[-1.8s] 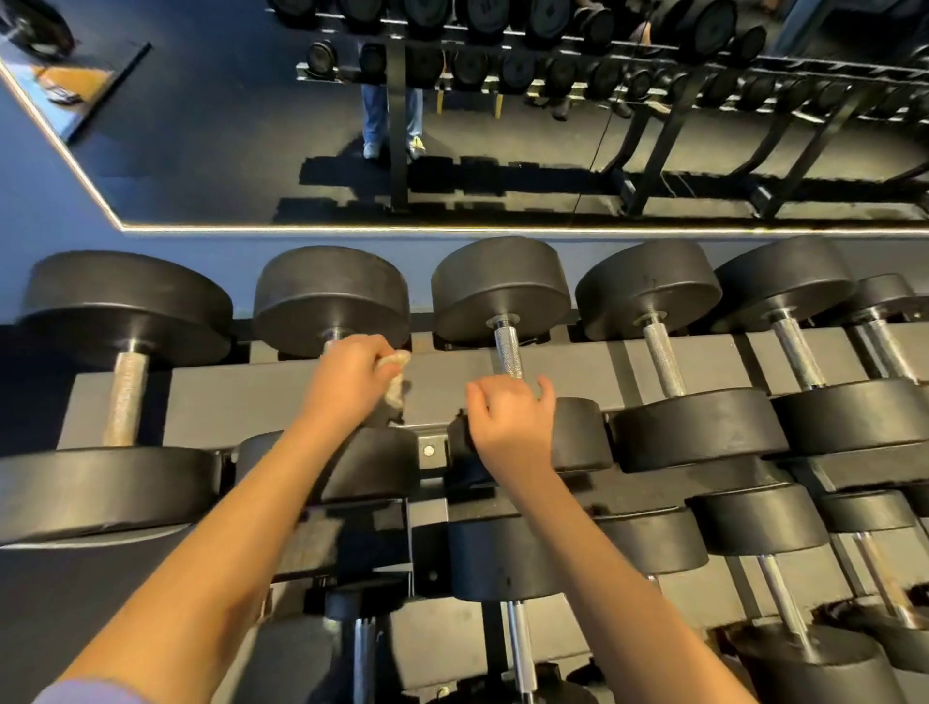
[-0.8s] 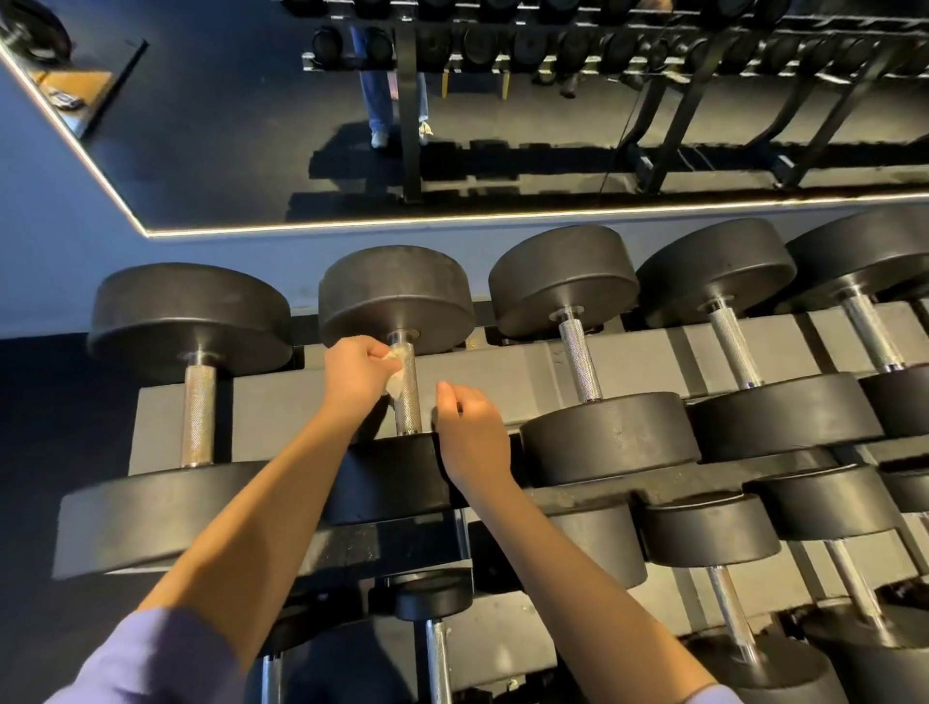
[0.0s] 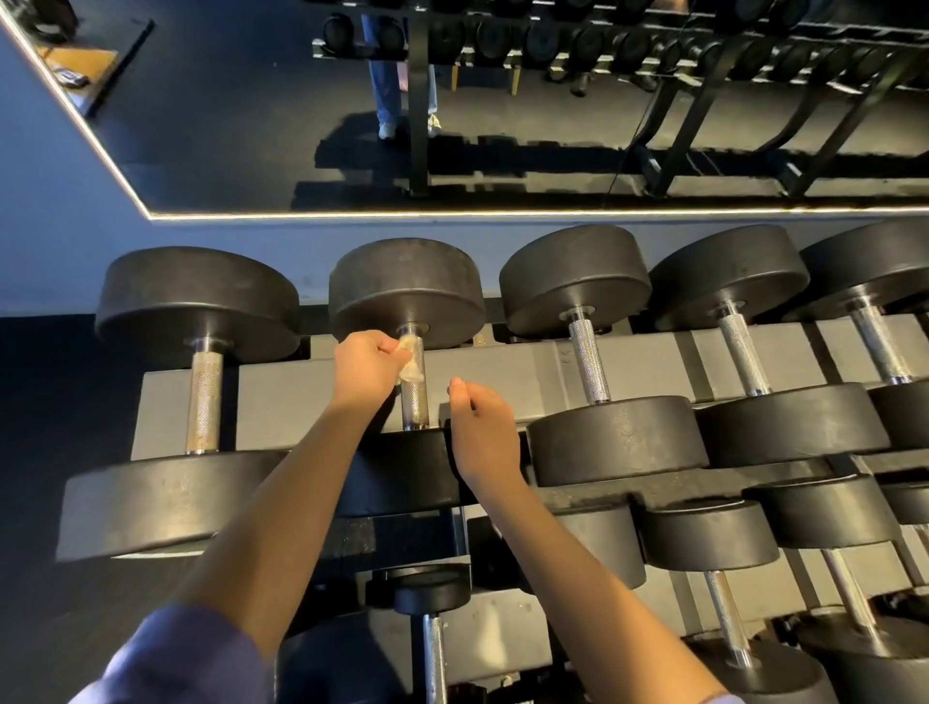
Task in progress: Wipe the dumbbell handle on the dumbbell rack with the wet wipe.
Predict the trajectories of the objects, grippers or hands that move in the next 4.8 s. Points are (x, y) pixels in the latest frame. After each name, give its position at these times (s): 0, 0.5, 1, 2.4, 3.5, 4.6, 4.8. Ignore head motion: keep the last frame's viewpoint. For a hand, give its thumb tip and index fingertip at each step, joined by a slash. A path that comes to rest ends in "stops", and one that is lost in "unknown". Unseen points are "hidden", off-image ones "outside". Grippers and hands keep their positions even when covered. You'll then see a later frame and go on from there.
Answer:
crumpled white wet wipe: (411, 360) (407, 375) (414, 396) (420, 381) (418, 389) (350, 397) (288, 422)
left hand: (404, 348)/(404, 358) (405, 365)/(402, 372) (413, 391)/(415, 385) (356, 376)/(377, 386) (358, 377)/(378, 386) (172, 412)/(179, 444) (147, 408)/(162, 455)
right hand: (456, 381)/(449, 410) (455, 383)/(449, 404) (431, 372)/(423, 366) (422, 380)/(432, 381) (418, 401)/(428, 399) (356, 393)/(356, 392) (295, 417)/(294, 413)

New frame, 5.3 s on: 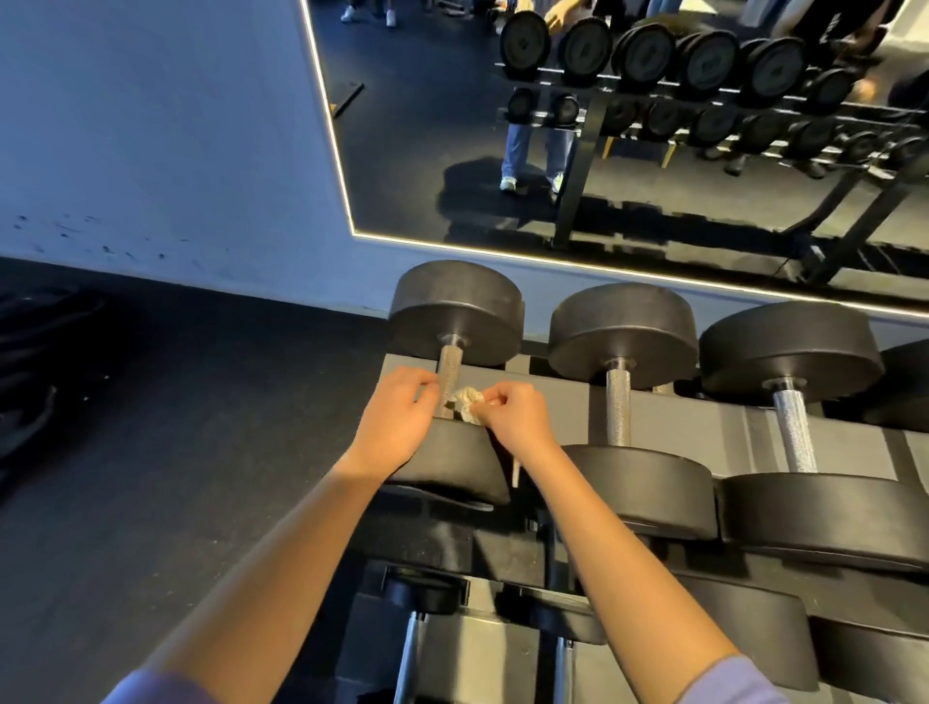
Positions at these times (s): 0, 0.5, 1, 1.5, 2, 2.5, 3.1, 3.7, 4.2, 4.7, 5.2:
crumpled white wet wipe: (466, 404) (452, 387) (457, 376) (453, 362) (453, 348) (446, 360) (459, 350) (450, 390) (438, 380) (440, 400) (440, 398)
left hand: (430, 384)/(439, 403) (408, 376)/(418, 381) (407, 377)/(412, 371) (408, 379)/(413, 372) (411, 379)/(416, 373) (411, 379)/(415, 372) (411, 379)/(415, 371) (419, 381)/(423, 370) (432, 356)/(433, 345) (439, 392)/(439, 388) (443, 389)/(439, 386)
right hand: (473, 404)/(474, 405) (462, 387)/(461, 390) (469, 379)/(461, 385) (460, 355)/(457, 364) (458, 345)/(457, 357) (454, 360)/(457, 373) (470, 351)/(466, 349) (462, 391)/(452, 390) (465, 379)/(461, 368) (474, 382)/(474, 380) (474, 384)/(473, 382)

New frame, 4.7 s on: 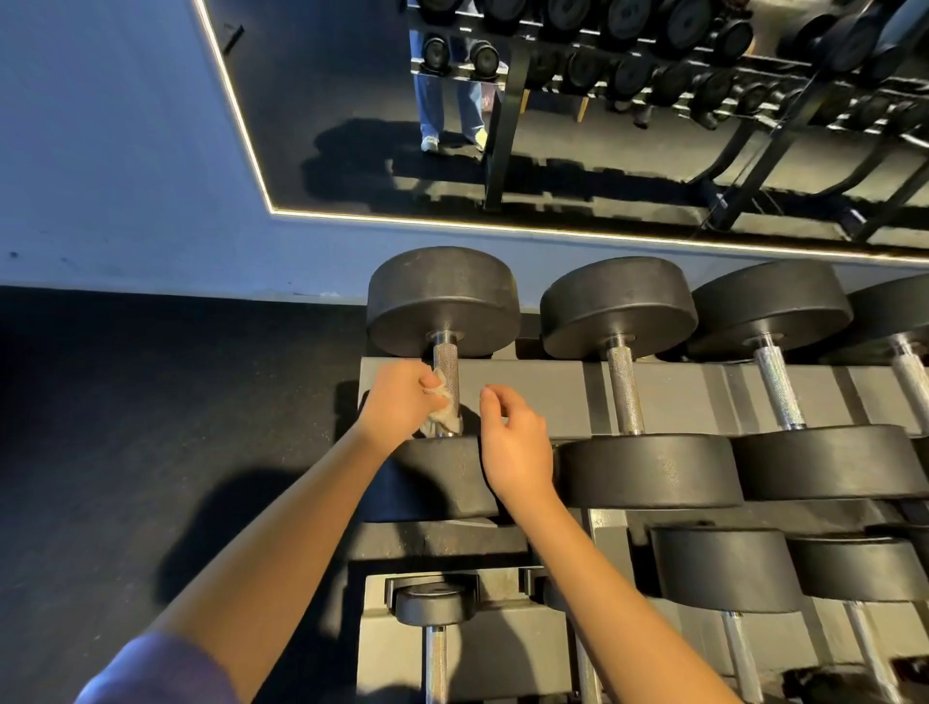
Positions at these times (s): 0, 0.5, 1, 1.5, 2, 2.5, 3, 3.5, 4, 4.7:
crumpled white wet wipe: (443, 408) (442, 406) (444, 415) (426, 398) (439, 650) (427, 690) (429, 654) (428, 674) (427, 678) (427, 641)
left hand: (440, 399)/(440, 395) (443, 394)/(439, 393) (445, 416)/(440, 415) (424, 387)/(427, 375) (439, 636)/(439, 609) (417, 674)/(422, 674) (426, 650)/(428, 652) (428, 674)/(428, 668) (424, 670)/(426, 658) (427, 642)/(431, 645)
right hand: (490, 388)/(483, 383) (491, 390)/(484, 386) (492, 394)/(476, 407) (492, 424)/(476, 437) (508, 607)/(514, 558) (482, 695)/(475, 672) (456, 701)/(449, 678) stops

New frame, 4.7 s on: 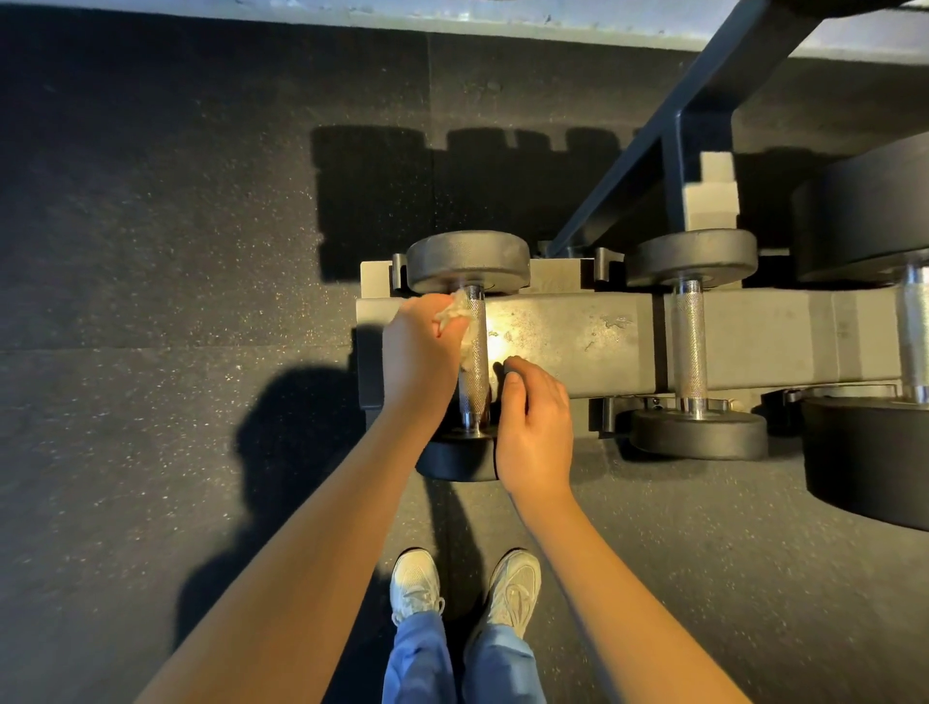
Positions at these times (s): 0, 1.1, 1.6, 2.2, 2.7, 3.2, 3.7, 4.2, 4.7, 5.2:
crumpled white wet wipe: (460, 311) (493, 332) (483, 301) (487, 340) (479, 353) (484, 391) (618, 359) (693, 331) (696, 342) (696, 352)
left hand: (460, 310)/(466, 317) (446, 293)/(438, 247) (430, 288)/(438, 239) (429, 289)/(437, 239) (436, 289)/(440, 236) (444, 299)/(443, 243) (584, 306)/(588, 286) (659, 293)/(683, 231) (659, 293)/(682, 231) (663, 281)/(676, 237)
right hand: (517, 374)/(501, 358) (502, 339)/(496, 329) (491, 303)/(484, 292) (489, 347)/(479, 339) (477, 368)/(480, 370) (480, 396)/(487, 401) (623, 362)/(624, 348) (710, 338)/(702, 331) (706, 344)/(701, 339) (706, 354)/(706, 346)

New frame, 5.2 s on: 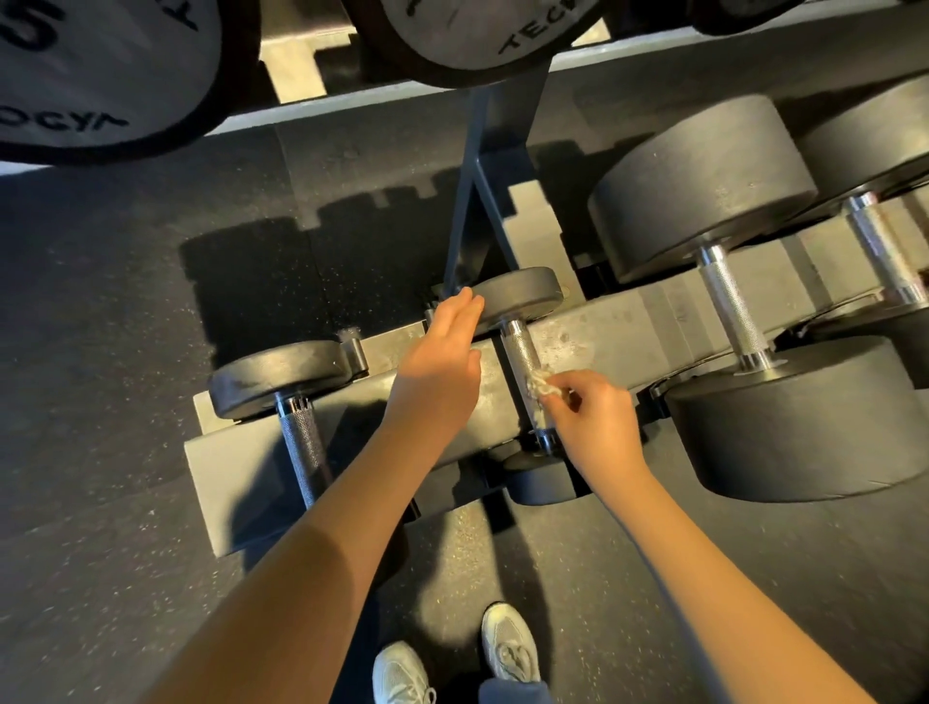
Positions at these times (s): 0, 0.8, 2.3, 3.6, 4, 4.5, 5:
crumpled white wet wipe: (539, 388) (535, 349) (511, 355) (616, 377) (697, 305) (741, 310) (743, 318)
left hand: (473, 337)/(475, 291) (473, 350)/(468, 288) (514, 350)/(511, 350) (625, 373)/(622, 385) (713, 303)/(692, 290) (737, 304)/(743, 311) (740, 299)/(752, 312)
right hand: (546, 388)/(547, 378) (536, 346)/(526, 335) (572, 398)/(561, 378) (767, 360)/(738, 356) (842, 318)/(796, 322) (852, 313)/(795, 319) (846, 312)/(795, 314)

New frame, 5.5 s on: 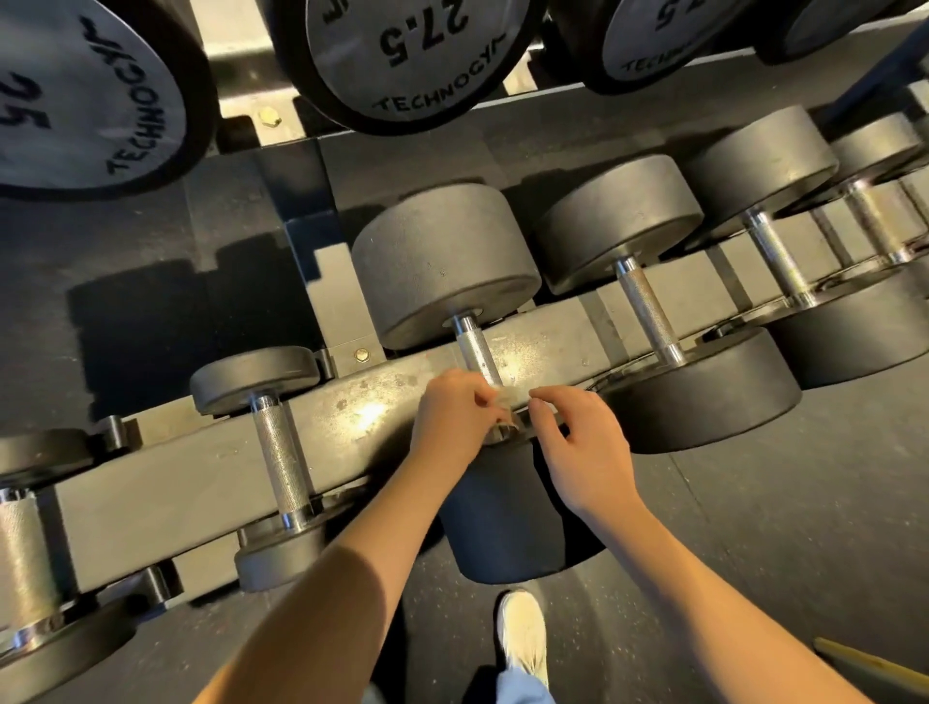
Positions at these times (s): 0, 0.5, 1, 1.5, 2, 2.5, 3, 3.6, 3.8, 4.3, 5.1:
crumpled white wet wipe: (508, 398) (504, 378) (489, 374) (476, 361) (489, 382) (500, 390) (614, 311) (642, 287) (640, 296) (637, 296) (654, 310)
left hand: (506, 405)/(495, 408) (499, 378)/(506, 359) (452, 306)/(437, 253) (440, 303)/(434, 250) (441, 299)/(434, 247) (468, 302)/(437, 257) (559, 235)/(533, 205) (560, 258)/(529, 229) stops
right hand: (533, 397)/(523, 392) (507, 366)/(495, 389) (490, 383)/(486, 380) (478, 360)/(483, 364) (489, 373)/(495, 374) (497, 388)/(508, 377) (616, 301)/(624, 303) (649, 285)/(649, 280) (643, 289)/(644, 288) (640, 287)/(640, 286) (649, 311)/(668, 304)

